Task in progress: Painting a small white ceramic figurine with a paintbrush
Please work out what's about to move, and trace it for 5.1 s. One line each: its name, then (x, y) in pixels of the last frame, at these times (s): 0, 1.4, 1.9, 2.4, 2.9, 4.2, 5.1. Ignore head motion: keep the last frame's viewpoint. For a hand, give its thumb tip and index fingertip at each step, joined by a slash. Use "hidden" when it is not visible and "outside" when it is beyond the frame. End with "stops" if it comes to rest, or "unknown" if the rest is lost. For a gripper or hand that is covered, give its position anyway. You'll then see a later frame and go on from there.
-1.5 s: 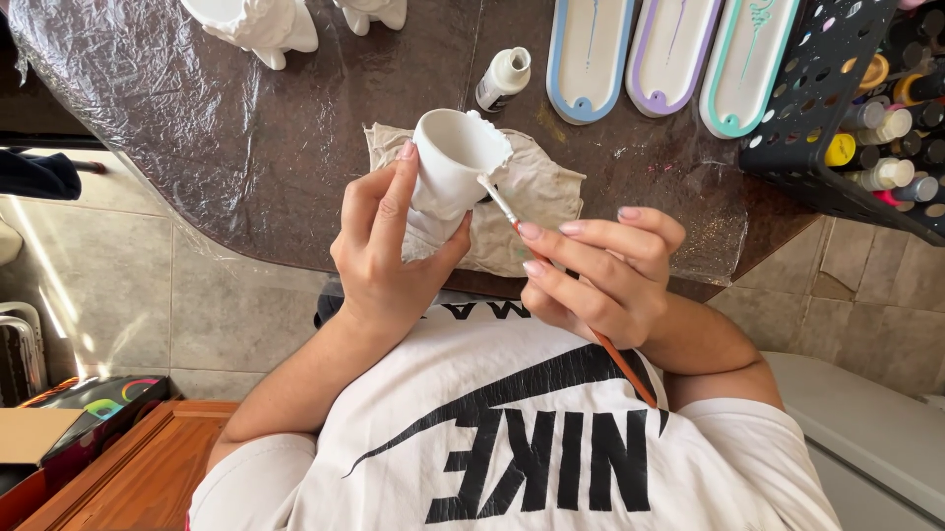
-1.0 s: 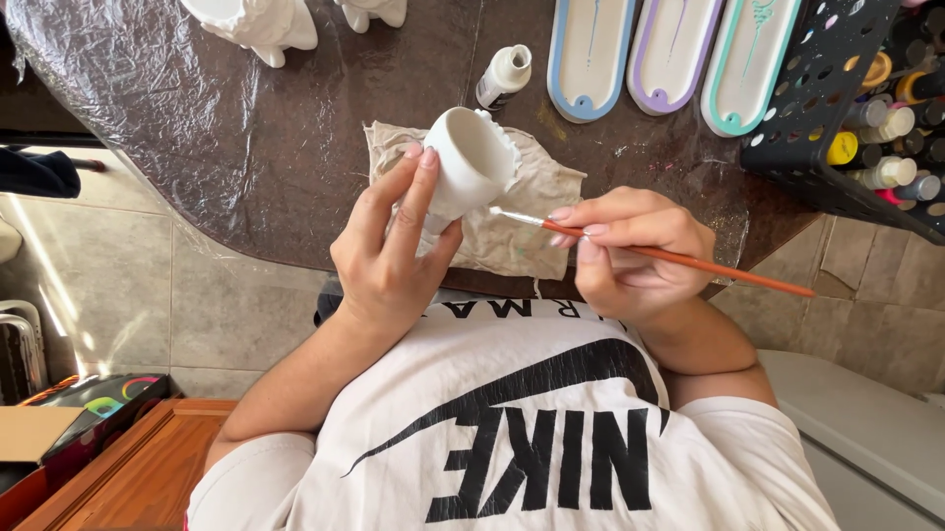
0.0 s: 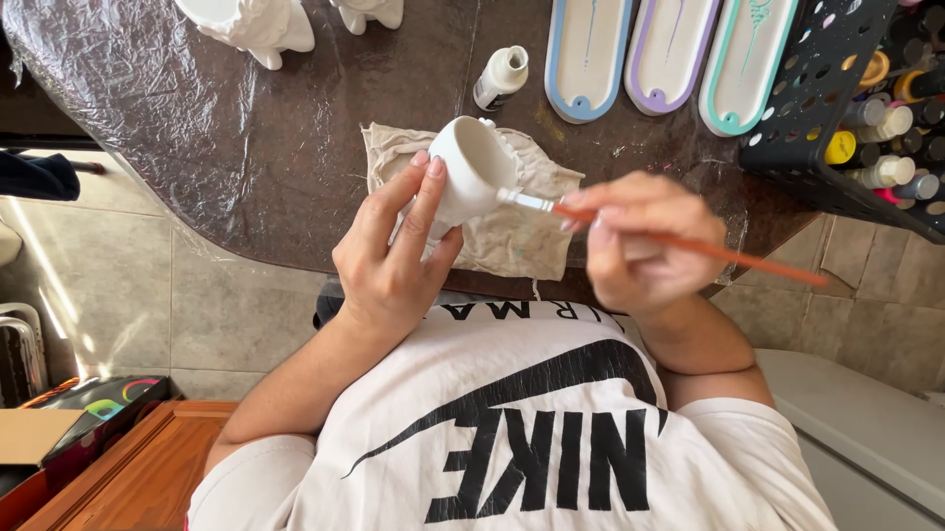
white ceramic figurine pot: (462, 177) (457, 187) (459, 186) (457, 188) (466, 190) (472, 221) (471, 224)
orange-handled paintbrush: (661, 237) (665, 263) (623, 289) (647, 290) (658, 264) (688, 328) (699, 320)
left hand: (440, 203)/(442, 166) (462, 215)/(420, 156) (467, 215)/(420, 153) (469, 218)/(414, 150) (482, 237)/(426, 154) (461, 226)/(436, 228) (454, 232)/(432, 236)
right hand: (595, 222)/(607, 224) (599, 235)/(614, 238) (570, 256)/(579, 257) (589, 253)/(599, 260) (593, 225)/(607, 231) (614, 301)/(630, 306) (623, 296)/(635, 296)

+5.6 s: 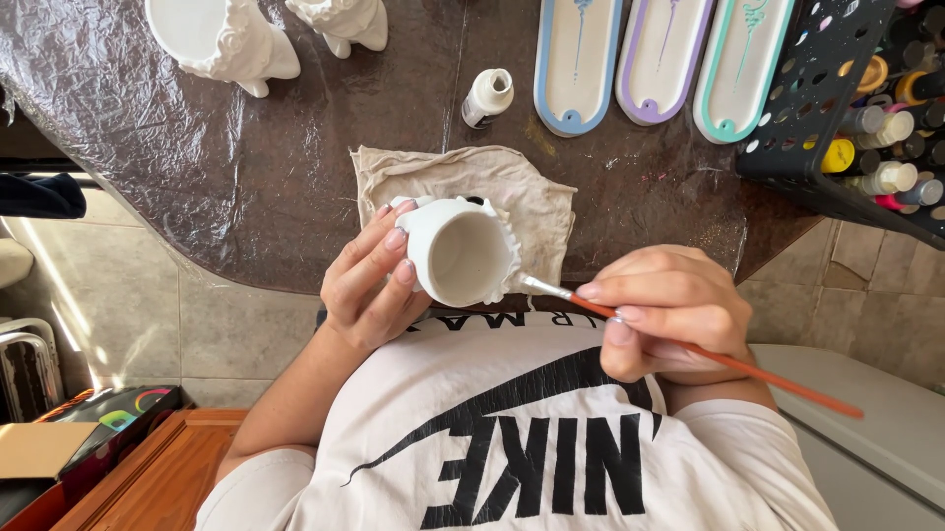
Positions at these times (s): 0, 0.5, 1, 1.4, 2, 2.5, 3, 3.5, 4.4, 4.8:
white ceramic figurine pot: (456, 249) (453, 248) (456, 251) (457, 248) (461, 246) (463, 244) (465, 246) (464, 247) (448, 227) (455, 229)
orange-handled paintbrush: (690, 347) (686, 337) (697, 276) (689, 292) (690, 293) (692, 308) (675, 320) (680, 316) (703, 236) (687, 296)
left hand: (434, 264)/(418, 269) (425, 270)/(435, 274) (427, 275)/(447, 280) (427, 274)/(452, 279) (433, 267)/(458, 274) (438, 264)/(466, 272) (442, 265)/(469, 276) (440, 267)/(467, 277) (426, 249)/(445, 252) (427, 251)/(454, 251)
right hand: (609, 318)/(618, 318) (607, 313)/(614, 312) (600, 268)/(617, 274) (596, 276)/(614, 285) (591, 275)/(610, 287) (595, 278)/(606, 290) (579, 293)/(589, 307) (585, 288)/(596, 299) (593, 251)/(598, 248) (576, 275)/(563, 282)

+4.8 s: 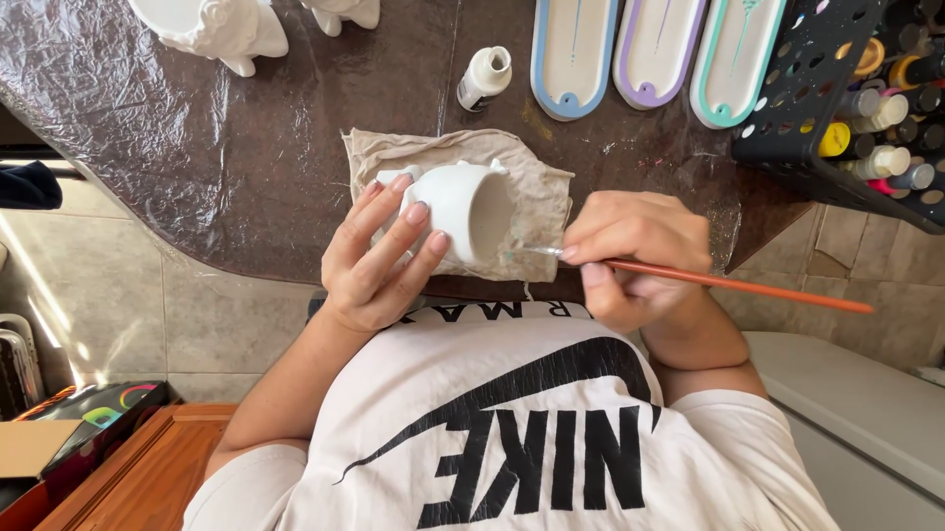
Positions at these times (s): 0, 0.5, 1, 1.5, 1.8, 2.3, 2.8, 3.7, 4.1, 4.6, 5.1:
white ceramic figurine pot: (455, 212) (460, 215) (452, 214) (449, 213) (452, 217) (453, 219) (454, 218) (454, 219) (430, 204) (430, 203) (439, 211)
orange-handled paintbrush: (694, 277) (680, 290) (684, 283) (687, 287) (702, 262) (676, 290) (677, 307) (668, 324) (672, 257) (663, 259) (652, 170)
left hand: (426, 236)/(454, 235) (435, 237)/(466, 241) (430, 234)/(448, 237) (423, 230)/(438, 233) (427, 237)/(442, 243) (429, 242)/(446, 245) (430, 242)/(447, 244) (434, 244)/(449, 244) (431, 218)/(376, 199) (432, 218)/(374, 198) (444, 223)/(387, 199)
right hand: (581, 258)/(567, 265) (575, 266)/(561, 272) (582, 263)/(565, 273) (580, 268)/(562, 278) (590, 250)/(576, 261) (571, 258)/(559, 266) (582, 261)/(561, 261) (576, 276)/(558, 269) (592, 236)/(588, 228) (579, 243)/(571, 236) (610, 184)/(585, 188)

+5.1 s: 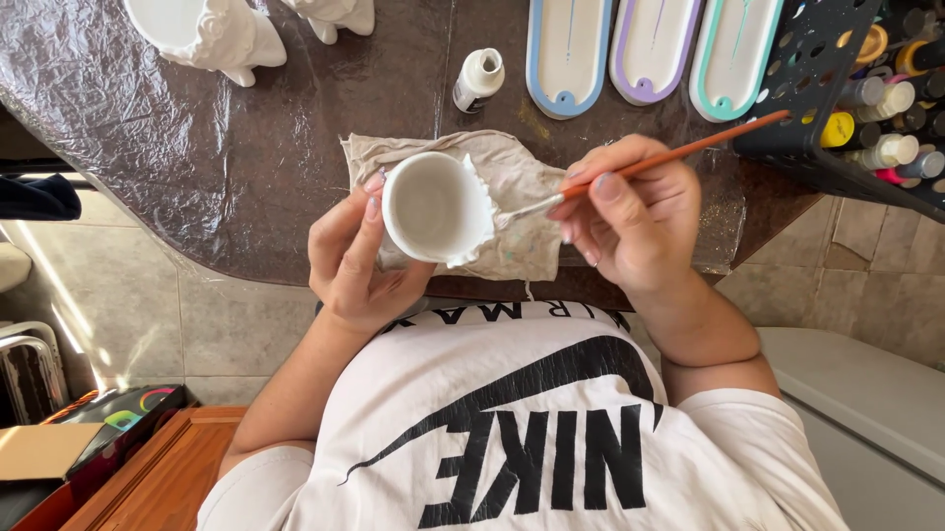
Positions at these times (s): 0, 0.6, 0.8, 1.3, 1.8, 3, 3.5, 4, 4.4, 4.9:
white ceramic figurine pot: (434, 211) (428, 210) (431, 209) (435, 205) (430, 200) (479, 270) (476, 271) (477, 275) stops
orange-handled paintbrush: (644, 165) (648, 171) (647, 178) (672, 187) (652, 289) (817, 281) (808, 268) (819, 301) (825, 329) (819, 316)
left hand: (440, 223)/(381, 200) (441, 224)/(374, 200) (440, 225)/(376, 198) (447, 231)/(384, 189) (442, 238)/(374, 184) (469, 329)/(457, 227) (464, 328)/(450, 226) (462, 331)/(456, 234) (459, 331)/(455, 237) (463, 332)/(461, 240)
right hand: (602, 180)/(579, 185) (595, 181)/(575, 180) (590, 191)/(574, 193) (605, 190)/(585, 189) (573, 266)/(561, 265) (607, 258)/(599, 279) (603, 254)/(597, 270) (618, 262)/(602, 286) (633, 262)/(612, 284) (619, 263)/(603, 286)

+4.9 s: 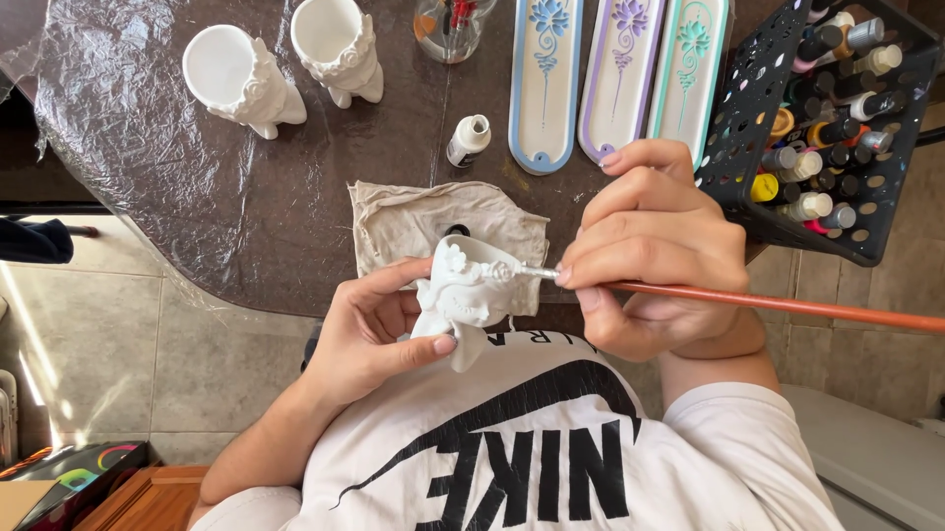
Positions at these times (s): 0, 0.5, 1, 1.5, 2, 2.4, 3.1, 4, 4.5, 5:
orange-handled paintbrush: (731, 298) (731, 301) (691, 401) (613, 426) (702, 392) (715, 385) (725, 285) (728, 306) (727, 334) (726, 339)
left hand: (451, 346)/(451, 265) (442, 351)/(447, 272) (444, 344)/(452, 267) (443, 344)/(450, 263) (439, 340)/(452, 266) (437, 343)/(449, 267) (435, 349)/(452, 275) (430, 348)/(454, 278) stops
right hand: (580, 264)/(569, 286) (592, 265)/(580, 287) (575, 342)/(551, 315) (540, 375)/(537, 335) (577, 316)/(550, 304) (583, 307)/(558, 304) (589, 268)/(580, 289) (597, 274)/(584, 292) (608, 282)/(576, 308) (611, 302)/(575, 314)

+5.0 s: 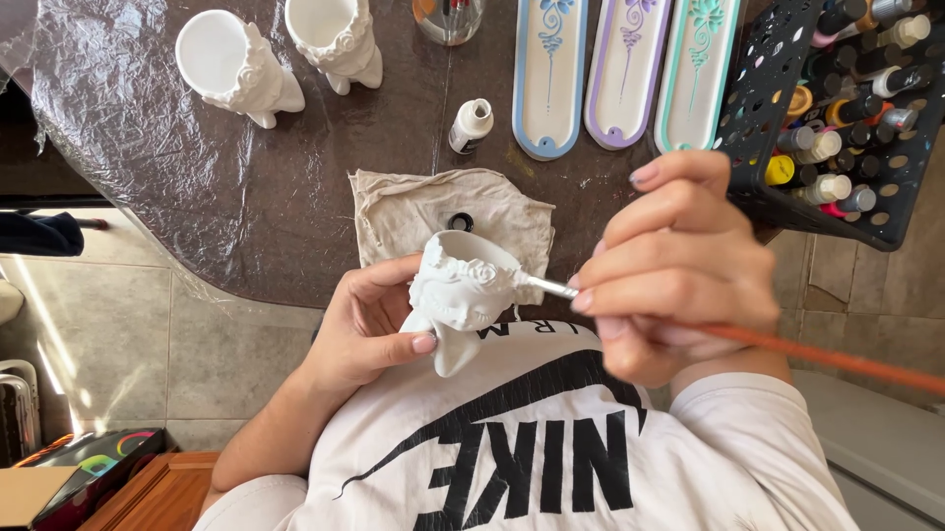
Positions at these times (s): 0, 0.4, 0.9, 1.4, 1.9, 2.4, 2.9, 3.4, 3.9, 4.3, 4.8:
orange-handled paintbrush: (738, 333) (738, 332) (734, 324) (713, 410) (741, 342) (731, 296) (731, 293) (729, 322) (728, 313) (727, 307) (735, 303)
left hand: (430, 346)/(448, 262) (436, 347)/(447, 264) (431, 345)/(440, 263) (432, 343)/(448, 266) (411, 330)/(460, 273) (404, 331)/(456, 286) (408, 334)/(456, 281) (409, 332)/(456, 289) stops
right hand: (616, 295)/(579, 306) (601, 284)/(572, 298) (594, 275)/(566, 293) (592, 339)/(563, 321) (620, 291)/(599, 294) (587, 265)/(581, 292) (593, 272)/(581, 298) (591, 279)/(571, 299) (587, 269)/(572, 291) (593, 268)/(581, 294) (607, 272)/(592, 294)

